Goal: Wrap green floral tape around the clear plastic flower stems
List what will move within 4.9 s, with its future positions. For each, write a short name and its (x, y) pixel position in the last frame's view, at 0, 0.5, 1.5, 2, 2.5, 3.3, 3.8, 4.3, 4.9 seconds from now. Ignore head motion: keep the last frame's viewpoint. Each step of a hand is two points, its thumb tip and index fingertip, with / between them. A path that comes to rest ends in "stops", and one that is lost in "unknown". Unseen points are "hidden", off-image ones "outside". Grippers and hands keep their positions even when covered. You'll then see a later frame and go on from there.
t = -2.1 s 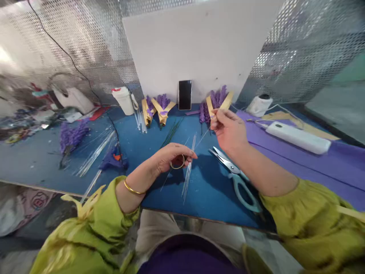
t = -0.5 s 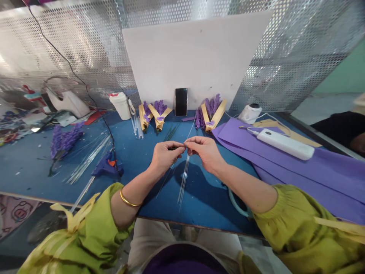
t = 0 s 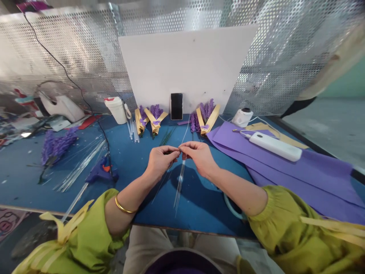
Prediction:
green floral tape roll: hidden hidden (170, 164) (169, 158) (155, 153) hidden hidden hidden hidden
clear plastic stem: (186, 132) (185, 133) (185, 132) (175, 133) (158, 130) (101, 114) hidden hidden hidden
left hand: (181, 152)/(181, 152) (182, 152)/(181, 153) (181, 150)/(180, 151) (179, 146)/(177, 148) (163, 138)/(162, 140) (98, 130)/(98, 127) (80, 153)/(78, 157) (111, 141)/(112, 136) (157, 174)/(161, 174)
right hand: (180, 148)/(179, 150) (181, 148)/(180, 149) (181, 145)/(181, 147) (176, 152)/(180, 157) (181, 145)/(182, 151) (178, 163)/(176, 161) (178, 163)/(177, 161) (177, 159)/(175, 157) (189, 166)/(188, 164)

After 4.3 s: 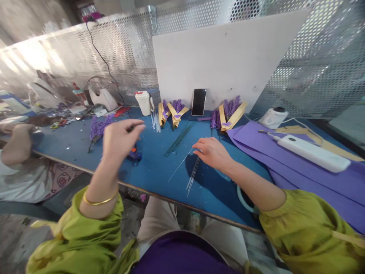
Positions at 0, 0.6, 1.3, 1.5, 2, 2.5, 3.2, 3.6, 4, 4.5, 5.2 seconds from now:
green floral tape roll: hidden hidden (150, 206) (147, 209) (139, 198) (144, 158) (145, 157) (140, 186) (144, 198) hidden hidden
blue hot glue gun: (134, 154) (134, 154) (134, 154) (128, 150) (140, 127) (139, 128) (139, 129) (136, 143) (130, 150) stops
left hand: (143, 126)/(143, 123) (177, 158)/(180, 159) (148, 182)/(154, 189) (148, 187)/(155, 192) (143, 177)/(147, 179) (144, 138)/(146, 142) (148, 140)/(145, 143) (142, 166)/(140, 164) (149, 175)/(151, 176) (198, 147)/(199, 150) (196, 156)/(196, 160)
right hand: (195, 151)/(193, 149) (206, 158)/(205, 157) (128, 159)/(131, 156) (135, 155)/(137, 156) (150, 132)/(146, 139) (148, 136)/(148, 139) (146, 138)/(146, 143) (141, 148)/(143, 147) (137, 158)/(139, 151) (210, 142)/(207, 143) (208, 156)/(206, 158)

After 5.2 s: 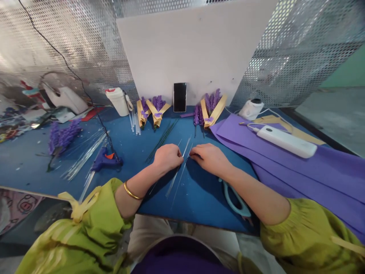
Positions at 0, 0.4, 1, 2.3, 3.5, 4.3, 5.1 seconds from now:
green floral tape roll: hidden hidden (177, 168) (179, 171) (180, 160) (184, 164) (192, 164)
clear plastic stem: (181, 177) (179, 173) (194, 171) (192, 180) hidden hidden hidden
left hand: (180, 158)/(181, 161) (180, 157)/(180, 162) (196, 161)/(192, 164) (201, 162)/(198, 165) (172, 133)/(188, 136) (177, 140)/(190, 136) (198, 150)/(203, 153)
right hand: (192, 156)/(191, 158) (194, 155)/(191, 156) (196, 143)/(196, 147) (205, 138)/(199, 130) (227, 130)/(229, 129) (189, 156)/(193, 154) (198, 149)/(198, 151)

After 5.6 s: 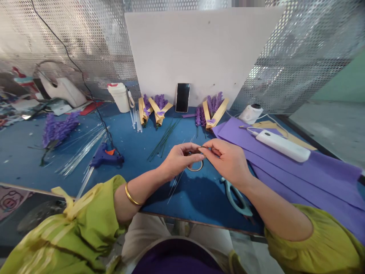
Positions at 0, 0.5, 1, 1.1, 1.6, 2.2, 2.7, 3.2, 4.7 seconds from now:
green floral tape roll: (195, 162) (192, 165) (188, 172) (187, 172) (185, 166) (186, 167) (186, 168) (185, 168) (179, 171)
clear plastic stem: hidden hidden hidden hidden (227, 151) (231, 158) (237, 161) (236, 161) (233, 163)
left hand: (206, 157)/(205, 154) (198, 156)/(204, 153) (203, 152)/(202, 155) (203, 150)/(201, 156) (196, 142)/(197, 143) (197, 144)/(197, 148) (197, 146)/(199, 148) (196, 145)/(197, 149) (197, 144)/(195, 150)
right hand: (201, 149)/(203, 150) (207, 145)/(206, 148) (204, 148)/(204, 151) (204, 149)/(203, 151) (214, 142)/(206, 141) (206, 148)/(197, 141) (209, 149)/(197, 144) (208, 150)/(197, 144) (203, 147)/(194, 143)

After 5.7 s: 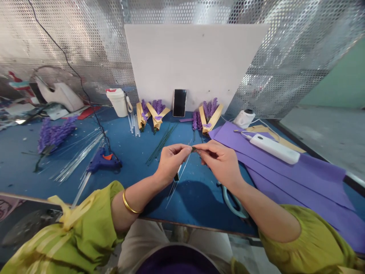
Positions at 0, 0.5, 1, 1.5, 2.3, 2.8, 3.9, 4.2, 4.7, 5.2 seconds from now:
green floral tape roll: (177, 174) (177, 175) (178, 171) (177, 163) (190, 148) (184, 150) hidden hidden (184, 145) (183, 147)
clear plastic stem: (222, 164) (222, 164) (224, 168) (210, 163) hidden hidden hidden hidden (213, 139) (211, 147)
left hand: (192, 148)/(194, 154) (194, 148)/(194, 153) (190, 146)/(189, 155) (189, 142)/(188, 149) (201, 126)/(200, 129) (192, 123)/(191, 132) (197, 126)/(198, 132) (197, 126)/(198, 132) (194, 121)/(193, 127) (198, 121)/(195, 126)
right hand: (199, 150)/(192, 148) (201, 150)/(195, 149) (201, 155)/(188, 149) (193, 142)/(190, 142) (208, 127)/(203, 130) (199, 133)/(191, 127) (208, 128)/(201, 131) (208, 128)/(203, 130) (205, 128)/(199, 128) (201, 130)/(196, 132)

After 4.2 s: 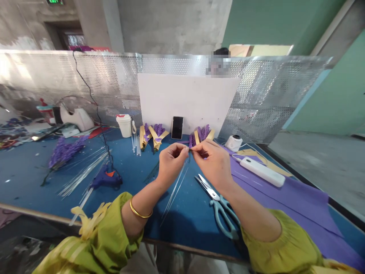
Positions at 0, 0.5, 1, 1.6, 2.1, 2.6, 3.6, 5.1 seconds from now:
green floral tape roll: hidden (177, 164) (176, 166) (174, 168) (173, 170) (169, 173) (176, 173) (178, 175)
clear plastic stem: hidden (200, 160) (198, 166) (200, 175) (198, 184) (197, 190) (198, 199) (193, 197)
left hand: (188, 149)/(189, 153) (185, 145)/(185, 149) (188, 145)/(186, 149) (188, 150)/(186, 152) (190, 150)/(188, 156) (190, 155)/(186, 158) (194, 160)/(191, 162) (197, 160)/(194, 164)
right hand: (196, 150)/(192, 152) (194, 150)/(189, 150) (190, 152)/(187, 153) (188, 152)/(187, 153) (189, 152)/(191, 152) (188, 154)/(192, 153) (189, 154)/(188, 153) (189, 150)/(191, 154)

